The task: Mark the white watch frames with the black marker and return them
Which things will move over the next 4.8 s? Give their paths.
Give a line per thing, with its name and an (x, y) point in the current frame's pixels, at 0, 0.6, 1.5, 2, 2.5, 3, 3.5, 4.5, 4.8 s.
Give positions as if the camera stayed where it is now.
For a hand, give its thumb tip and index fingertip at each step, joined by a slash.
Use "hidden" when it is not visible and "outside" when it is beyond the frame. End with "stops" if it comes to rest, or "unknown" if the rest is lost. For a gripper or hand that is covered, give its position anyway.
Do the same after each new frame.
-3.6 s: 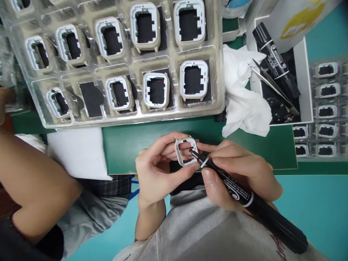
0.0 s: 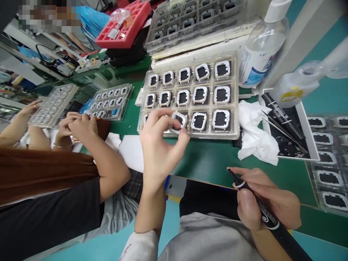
black marker: hidden (266, 208) (254, 196) (253, 196) (255, 196) (254, 197) (254, 197) (257, 198) (254, 201)
white watch frame: (178, 123) (211, 162) (212, 164) (212, 164) (213, 165) (212, 165) (212, 165) (209, 162) (210, 162)
left hand: (180, 130)/(181, 132) (224, 175)/(213, 150) (217, 170)/(215, 157) (217, 170)/(215, 157) (217, 170)/(215, 158) (216, 169)/(215, 159) (214, 169)/(215, 159) (227, 176)/(214, 152) (225, 174)/(214, 151)

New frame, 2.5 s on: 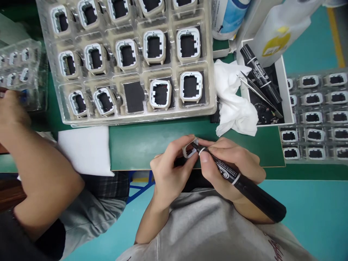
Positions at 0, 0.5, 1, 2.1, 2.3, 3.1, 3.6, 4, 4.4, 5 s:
left hand: (196, 151)/(192, 139) (195, 151)/(192, 140) (193, 151)/(192, 140) (207, 158)/(189, 133) (204, 156)/(189, 131) (193, 151)/(191, 133) (195, 151)/(192, 137) (193, 150)/(194, 141) (193, 149)/(192, 141) (202, 156)/(190, 133)
right hand: (198, 152)/(200, 161) (198, 152)/(200, 163) (199, 151)/(201, 160) (200, 164)/(202, 160) (197, 163)/(201, 158) (195, 155)/(199, 161) (196, 153)/(200, 161) (195, 152)/(199, 161) (196, 150)/(199, 160) (197, 154)/(201, 161)

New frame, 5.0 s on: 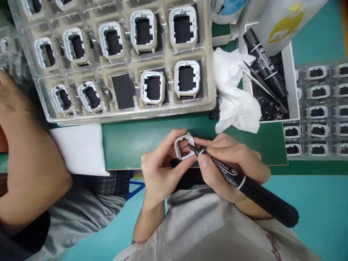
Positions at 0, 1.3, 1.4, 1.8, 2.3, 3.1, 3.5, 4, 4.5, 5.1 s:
black marker: (243, 183) (239, 179) (240, 180) (244, 183) (245, 184) (243, 184) (246, 186) (253, 194) (250, 192) (264, 192)
white watch frame: (184, 146) (186, 146) (186, 146) (185, 147) (185, 147) (187, 147) (187, 148) (187, 146) (186, 144) (163, 138)
left hand: (201, 154)/(188, 131) (195, 150)/(188, 136) (198, 152)/(188, 134) (204, 158)/(188, 132) (204, 155)/(189, 134) (199, 152)/(187, 133) (205, 156)/(188, 133) (205, 160)/(185, 127) (201, 154)/(184, 123) (181, 141)/(156, 111)
right hand: (194, 153)/(199, 162) (195, 150)/(197, 160) (195, 151)/(198, 160) (195, 155)/(199, 164) (195, 156)/(199, 164) (194, 157)/(200, 162) (196, 160)/(204, 160) (205, 166)/(213, 167) (201, 168)/(210, 168) (213, 164)/(216, 167)

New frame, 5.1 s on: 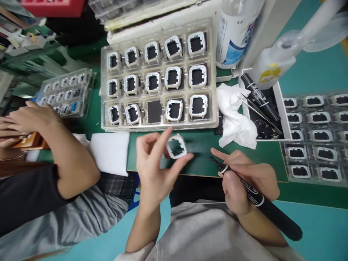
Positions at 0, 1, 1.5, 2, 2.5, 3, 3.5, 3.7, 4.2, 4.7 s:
black marker: (257, 198) (255, 196) (251, 194) (247, 192) (242, 189) (243, 192) (243, 192) (242, 192) (239, 189) (237, 185)
white watch frame: (176, 146) hidden hidden (151, 112) stops
white watch frame: (175, 110) (175, 110) (170, 104) (185, 149) (193, 154) (185, 156) (185, 156) (187, 156) (196, 154) (195, 154)
left hand: (190, 150)/(174, 126) (184, 115)/(170, 107) (178, 112)/(176, 93) (199, 157)/(188, 139) (208, 165)/(195, 145) (201, 166)/(182, 145) (196, 169)/(183, 139) (190, 163)/(189, 146) (204, 161)/(201, 145) (204, 161)/(197, 148)

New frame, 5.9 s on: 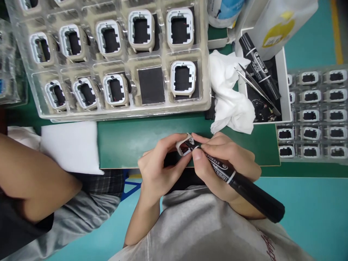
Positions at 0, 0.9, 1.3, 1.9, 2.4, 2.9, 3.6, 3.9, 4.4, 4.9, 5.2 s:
black marker: (234, 179) (236, 180) (236, 180) (237, 179) (235, 177) (236, 176) (235, 177) (235, 177) (237, 179) (233, 183) (233, 187)
left hand: (190, 148)/(184, 137) (189, 149)/(184, 138) (189, 149)/(184, 138) (197, 153)/(187, 136) (193, 151)/(187, 137) (191, 149)/(186, 137) (191, 149)/(188, 137) (194, 151)/(186, 137) (198, 156)/(186, 136) stops
right hand: (192, 149)/(191, 158) (194, 148)/(195, 158) (194, 147)/(196, 159) (196, 148)/(197, 160) (196, 147)/(196, 158) (195, 146)/(196, 158) (195, 146)/(195, 158) (193, 148)/(195, 160) (193, 149)/(196, 161) (193, 155)/(197, 155) (190, 158)/(194, 165)

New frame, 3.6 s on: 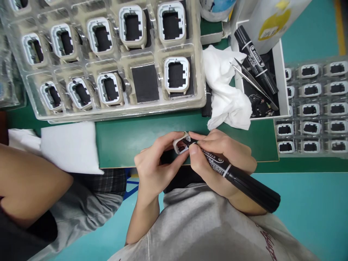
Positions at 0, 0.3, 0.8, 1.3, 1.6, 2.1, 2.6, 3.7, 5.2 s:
black marker: (231, 173) (231, 173) (232, 175) (229, 178) (229, 183) (227, 189) (226, 178) (226, 174) (226, 175)
white watch frame: (182, 143) (182, 143) (181, 145) (176, 142) (177, 142) (173, 142) (178, 140) stops
left hand: (189, 147)/(184, 135) (191, 148)/(183, 134) (195, 153)/(183, 134) (196, 155)/(179, 129) (194, 155)/(180, 132) (195, 161)/(179, 133) (185, 146)/(182, 131) (183, 145)/(183, 132) (192, 153)/(180, 126)
right hand: (191, 143)/(190, 155) (190, 145)/(190, 156) (190, 146)/(191, 158) (190, 152)/(192, 152) (187, 156)/(190, 162) (186, 161)/(188, 169) (188, 150)/(187, 157) (186, 146)/(187, 153) (185, 147)/(185, 153)

